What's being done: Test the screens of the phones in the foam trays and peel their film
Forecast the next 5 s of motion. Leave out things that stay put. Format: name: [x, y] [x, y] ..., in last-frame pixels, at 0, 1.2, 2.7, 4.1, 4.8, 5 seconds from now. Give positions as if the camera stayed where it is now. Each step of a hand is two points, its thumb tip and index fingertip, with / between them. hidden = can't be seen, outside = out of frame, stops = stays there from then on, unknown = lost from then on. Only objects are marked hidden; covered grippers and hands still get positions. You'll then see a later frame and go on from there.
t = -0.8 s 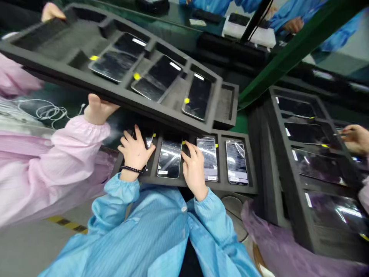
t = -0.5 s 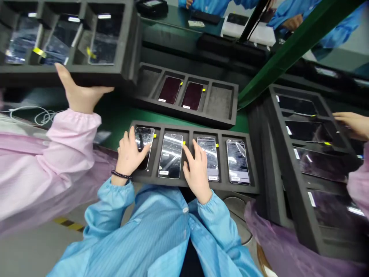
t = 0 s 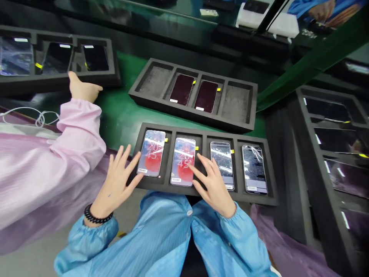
left hand: [141, 175]/[141, 154] [141, 148]/[149, 137] [139, 166]/[146, 154] stops
right hand: [194, 180]/[188, 165] [188, 157]/[184, 149] [194, 182]/[187, 181] [175, 174]/[174, 166] [174, 176]/[173, 167] [192, 169]/[191, 174]

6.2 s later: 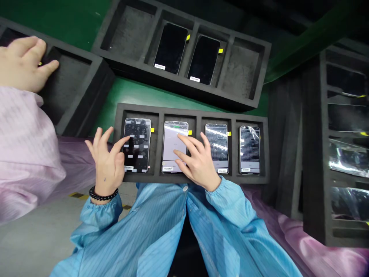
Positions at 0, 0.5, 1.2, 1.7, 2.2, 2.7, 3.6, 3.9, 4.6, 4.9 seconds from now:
right hand: [175, 159]/[174, 153] [186, 151]/[189, 158] [180, 146]/[185, 150] [172, 140]/[179, 139] [173, 133]/[179, 131] [166, 156]/[166, 146] [187, 154]/[186, 150] [168, 166]/[167, 156] [175, 164]/[172, 154] [196, 155]/[190, 151]

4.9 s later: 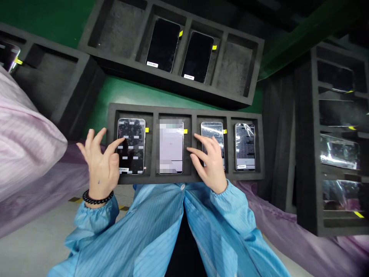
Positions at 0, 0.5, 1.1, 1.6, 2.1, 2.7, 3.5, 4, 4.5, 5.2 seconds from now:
left hand: [117, 154]/[124, 139] [116, 154]/[123, 139] [112, 153]/[106, 131] [114, 152]/[110, 131] [113, 152]/[109, 131] [111, 153]/[110, 132] [111, 153]/[111, 132] [122, 138]/[123, 122] [125, 135]/[125, 118] [141, 137]/[144, 121]
right hand: [193, 154]/[186, 150] [175, 159]/[171, 149] [192, 142]/[184, 134] [193, 145]/[181, 139] [193, 149]/[181, 144] [182, 144]/[177, 138] [173, 143]/[172, 129] [181, 142]/[177, 132] [168, 135]/[166, 122] [184, 136]/[182, 125]

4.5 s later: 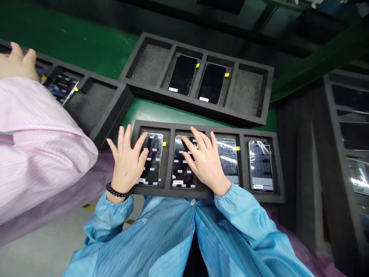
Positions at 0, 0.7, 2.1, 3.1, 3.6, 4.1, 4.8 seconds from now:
left hand: [146, 149]/[146, 134] [159, 151]/[161, 137] [135, 177]/[143, 154] [129, 187]/[139, 162] [130, 186]/[141, 161] [129, 186]/[140, 162] [146, 176]/[150, 157]
right hand: [183, 151]/[181, 139] [198, 153]/[196, 142] [182, 174]/[177, 163] [178, 198]/[173, 187] [197, 196]/[191, 186] [185, 182]/[181, 171] [194, 174]/[187, 167]

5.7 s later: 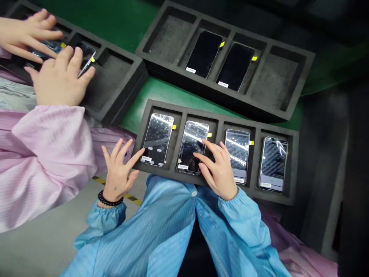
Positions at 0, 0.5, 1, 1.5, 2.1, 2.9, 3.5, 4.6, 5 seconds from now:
left hand: [139, 170]/[144, 148] [134, 176]/[144, 157] [127, 175]/[139, 152] [138, 176]/[152, 153] [166, 127]/[173, 119] [168, 130]/[175, 122] [155, 128]/[159, 119] [171, 135]/[178, 120] [149, 131]/[156, 116]
right hand: [201, 162]/[195, 155] [160, 164]/[159, 151] [152, 174]/[152, 163] [183, 159]/[178, 150] [193, 132]/[190, 124] [186, 135]/[186, 126] [198, 136]/[197, 127] [208, 139]/[206, 133] [212, 139]/[210, 133]

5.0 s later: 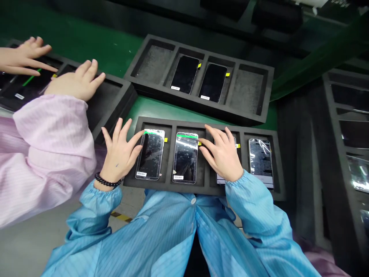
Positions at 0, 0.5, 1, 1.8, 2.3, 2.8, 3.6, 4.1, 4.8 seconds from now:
left hand: [141, 146]/[147, 131] [143, 148]/[147, 136] [140, 163]/[143, 149] [137, 182]/[141, 164] [130, 187]/[136, 176] [127, 186]/[136, 178] [130, 186]/[142, 179] [141, 192]/[156, 180] [144, 191]/[160, 179]
right hand: [201, 147]/[199, 141] [197, 146]/[195, 139] [198, 161]/[195, 153] [195, 181]/[194, 174] [194, 188]/[192, 187] [198, 188]/[194, 186] [196, 191]/[190, 185] [185, 191]/[180, 183] [184, 190]/[180, 182]

